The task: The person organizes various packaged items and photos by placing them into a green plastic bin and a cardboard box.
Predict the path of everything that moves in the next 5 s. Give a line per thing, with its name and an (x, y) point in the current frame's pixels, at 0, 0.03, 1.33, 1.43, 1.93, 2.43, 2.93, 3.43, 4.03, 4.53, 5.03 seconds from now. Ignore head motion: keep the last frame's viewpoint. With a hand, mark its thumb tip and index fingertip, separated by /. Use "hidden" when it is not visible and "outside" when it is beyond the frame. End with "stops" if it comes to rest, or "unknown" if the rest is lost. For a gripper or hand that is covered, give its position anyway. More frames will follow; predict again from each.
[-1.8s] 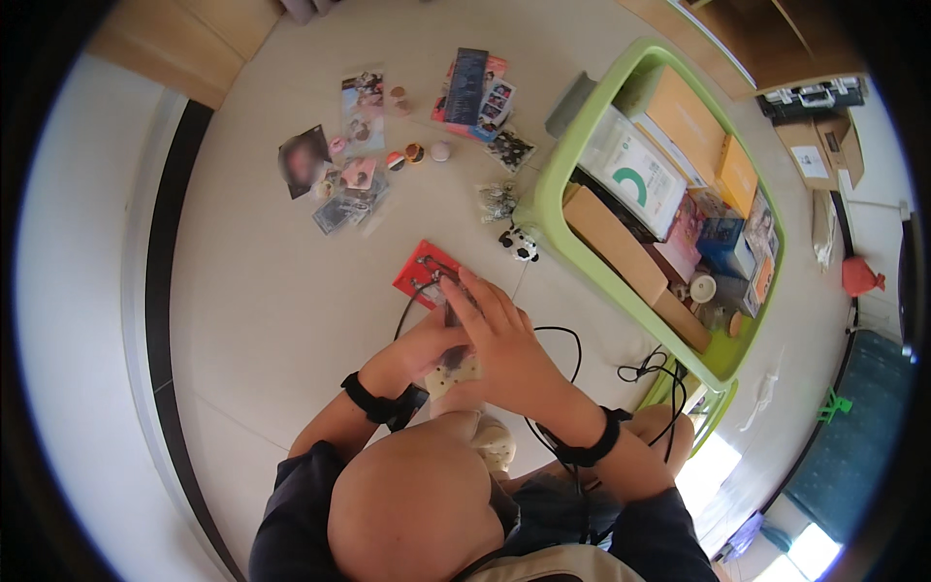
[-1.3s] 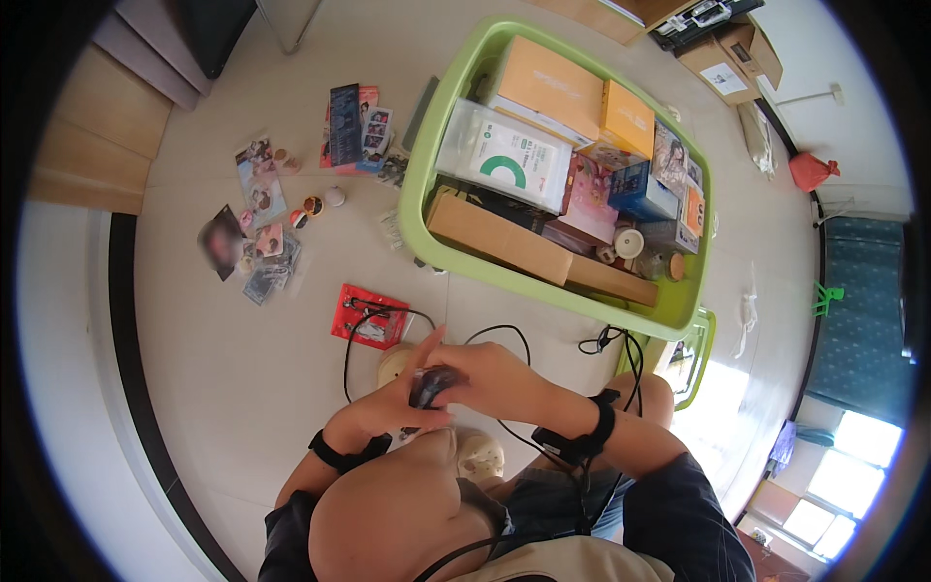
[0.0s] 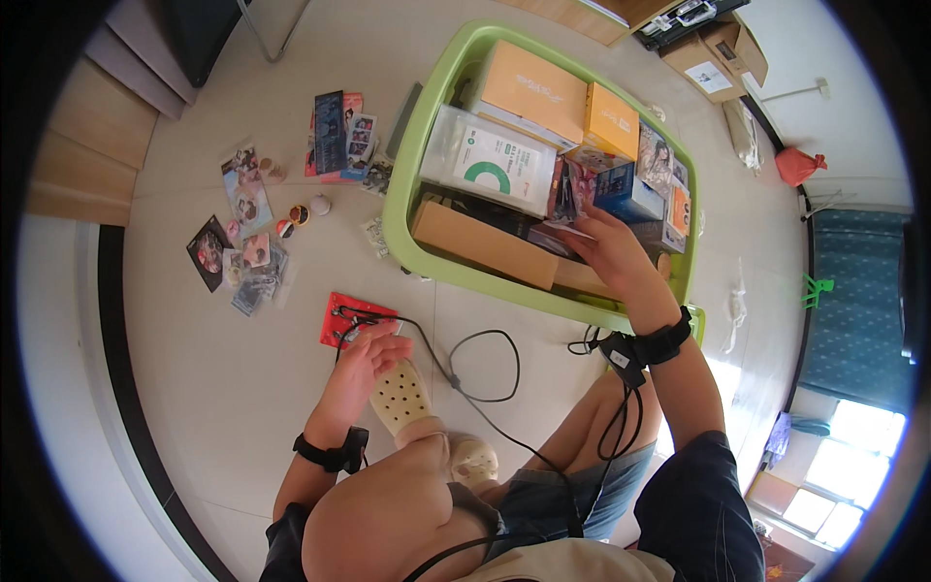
small pink bottle with cork: (272, 170) (272, 170) (272, 170) (272, 170) (329, 165) (631, 246) (613, 236) (555, 235) (562, 244) hidden hidden
left hand: (367, 337)/(396, 327) (367, 336)/(395, 325) (272, 239)/(260, 219) (270, 207)/(251, 184) (345, 184)/(331, 143) (433, 343)/(437, 280) (387, 300)/(401, 281) (391, 293)/(404, 271) (407, 311)/(421, 294) (333, 321)/(337, 309) (287, 284)/(285, 272)
right hand: (587, 213)/(579, 203) (584, 214)/(579, 203) (636, 270)/(627, 265) (633, 272)/(624, 267) (597, 287)/(605, 263) (616, 269)/(630, 223) (630, 247)/(630, 219) (577, 241)/(583, 234) (570, 240)/(585, 254) (587, 247)/(599, 263) (600, 252)/(609, 263)

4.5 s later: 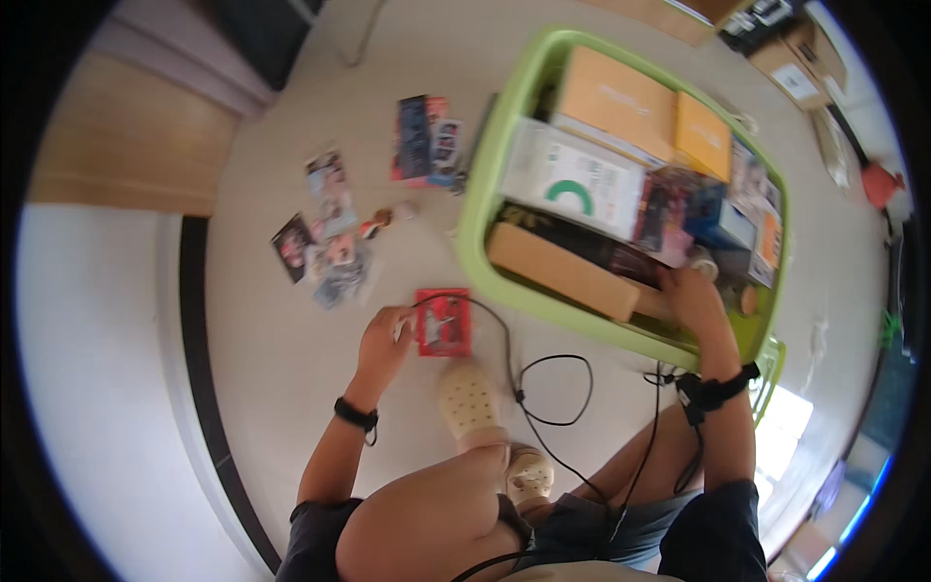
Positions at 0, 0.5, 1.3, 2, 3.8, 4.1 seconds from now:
stack of postcards with blue holographic card: (423, 140) (423, 140) (423, 140) (427, 127) (399, 299) (448, 330)
left hand: (406, 323)/(411, 312) (365, 284)/(363, 273) (458, 268)/(440, 244) (446, 145)/(398, 142) (442, 339)/(456, 288) (441, 338)/(455, 297)
right hand: (663, 272)/(674, 288) (677, 277)/(685, 289) (687, 273)/(690, 284) (678, 269)/(676, 283) (470, 356)/(467, 277) (518, 377)/(527, 278)

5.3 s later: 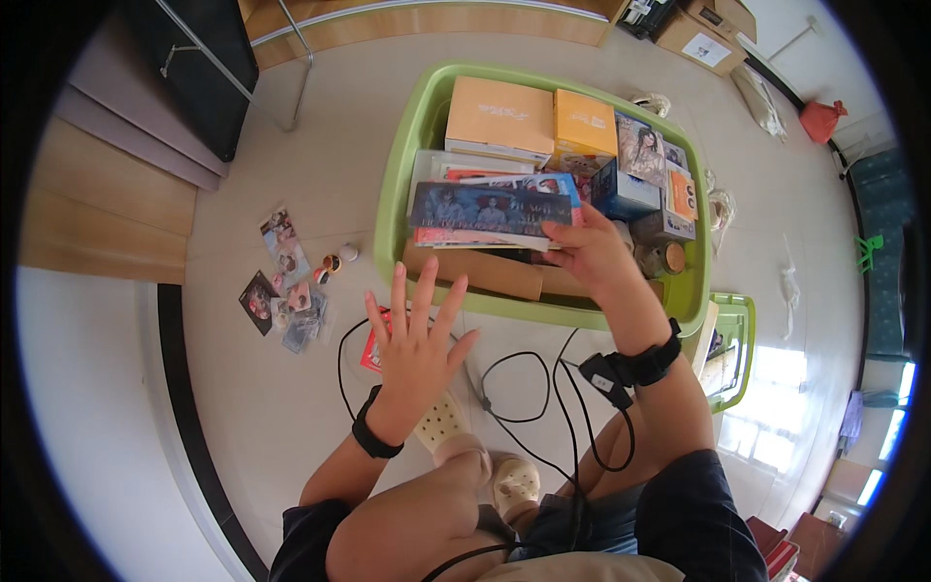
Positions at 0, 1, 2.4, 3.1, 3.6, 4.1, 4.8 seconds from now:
stack of postcards with blue holographic card: (492, 210) (479, 196) stops
clear bag of greenish trinkets: hidden (422, 277) (392, 278) (330, 264) (362, 266) (377, 274) (371, 297)
clear bag of black and white trinkets: (402, 231) (402, 231) (381, 271) (322, 263) (357, 273) (374, 282) (385, 330)
left hand: (475, 334)/(459, 282) (416, 293)/(398, 266) (392, 269)/(383, 265) (315, 259)/(302, 257) (373, 273)/(357, 270) (386, 276)/(363, 255) (378, 314)/(380, 302)
right hand: (552, 219)/(556, 199) (594, 314)/(575, 297) (580, 296)/(569, 271) (544, 300)/(528, 284) (608, 291)/(600, 265) (605, 288)/(593, 261) (458, 356)/(451, 334)

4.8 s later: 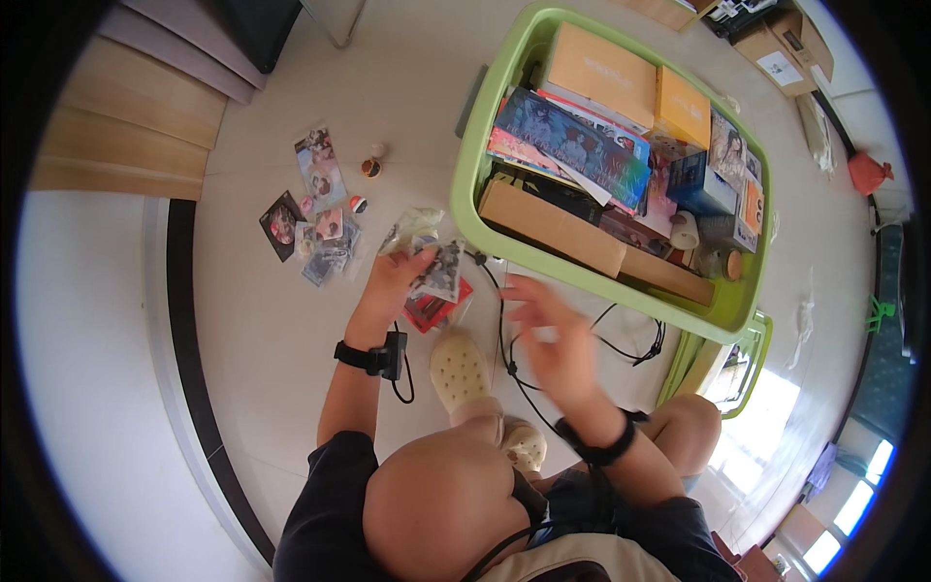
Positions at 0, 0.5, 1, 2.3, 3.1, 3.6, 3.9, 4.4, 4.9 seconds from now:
clear bag of greenish trinkets: (415, 230) (394, 282) (488, 302) (672, 225) (661, 232) (675, 218) (665, 235) hidden hidden
clear bag of black and white trinkets: (439, 271) (462, 309) (514, 300) (675, 232) (665, 237) (672, 232) (666, 239) hidden hidden
left hand: (429, 251)/(430, 238) (400, 287)/(393, 276) (495, 331)/(492, 281) (482, 281)/(492, 279) (487, 291)/(495, 286) (449, 275)/(456, 270) (452, 283)/(459, 276) (444, 289)/(449, 282) (416, 308)/(392, 291)
right hand: (525, 315)/(521, 289) (469, 310)/(479, 306) (521, 289)/(503, 277) (694, 219)/(694, 218) (674, 234)/(693, 227) (698, 228)/(703, 209) (678, 236)/(680, 220) (678, 253)/(675, 241) (686, 296)/(689, 292)

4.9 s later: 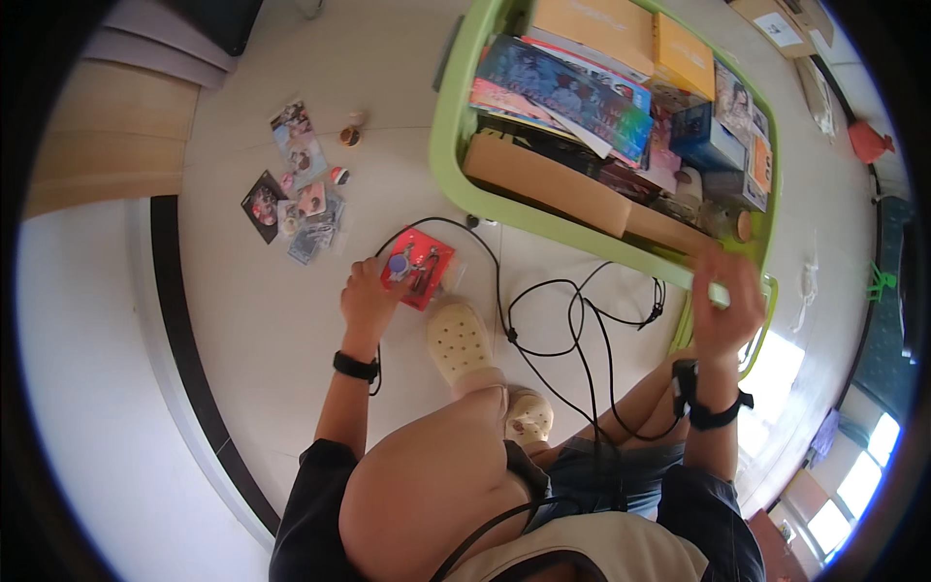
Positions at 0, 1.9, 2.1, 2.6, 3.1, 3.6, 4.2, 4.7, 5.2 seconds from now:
black and white cow toy: (476, 221) (608, 168) (593, 163) (582, 162) (570, 162) (557, 161) stops
small round purple and cream toy: (397, 265) (397, 265) (397, 265) (397, 265) (391, 270) (412, 259) (486, 286) (501, 294) (504, 295)
left hand: (405, 282)/(379, 265) (383, 261)/(381, 246) (386, 258)/(390, 244) (387, 278)/(387, 260) (397, 271)/(379, 254) (412, 269)/(404, 253) (318, 228)/(296, 213) (295, 219)/(272, 200) (364, 128)/(354, 106)
right hand: (696, 258)/(699, 254) (632, 188)/(635, 172) (614, 178)/(617, 169) (608, 190)/(599, 180) (667, 214)/(659, 220) (608, 289)/(605, 299) (489, 304)/(480, 271) (505, 309)/(498, 278) (509, 309)/(500, 283)

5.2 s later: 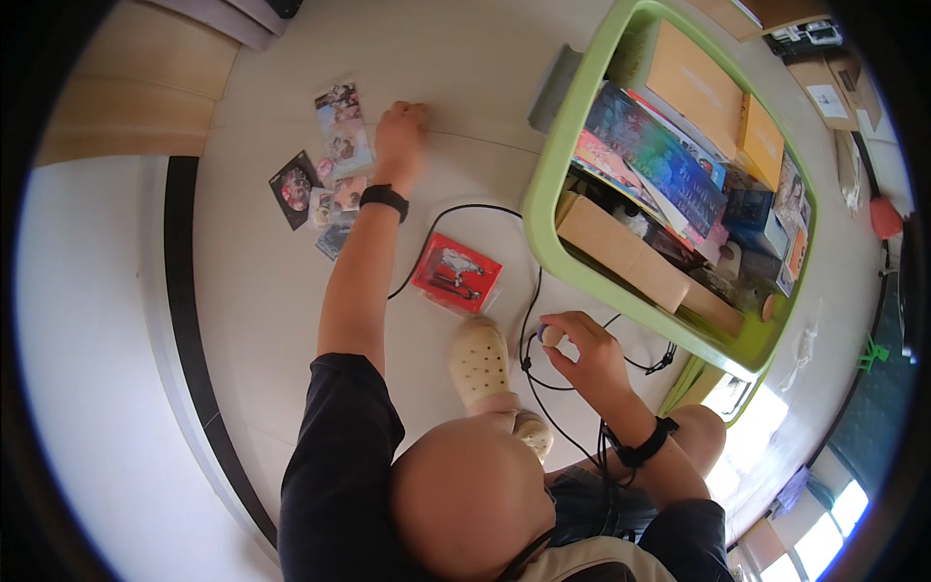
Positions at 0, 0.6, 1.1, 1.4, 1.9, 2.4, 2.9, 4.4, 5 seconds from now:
small round purple and cream toy: (550, 335) (508, 324) (516, 325) (517, 316) hidden hidden hidden hidden hidden
translucent white dome capsule: (419, 112) (475, 311) (494, 325) (497, 313) hidden hidden hidden (322, 290) (322, 290)
left hand: (429, 127)/(423, 101) (467, 332)/(491, 286) (486, 345)/(506, 300) (509, 339)/(515, 289) (339, 292)/(327, 273) (341, 270)/(343, 267) (330, 292)/(318, 278) (320, 295)/(316, 283) (306, 292)/(305, 286)
right hand: (554, 350)/(552, 326) (496, 347)/(513, 305) (491, 349)/(524, 307) (500, 333)/(525, 303) (689, 371)/(713, 303) (798, 440)/(855, 388) (530, 424)/(567, 373) (530, 375)/(550, 321) (530, 375)/(546, 323)

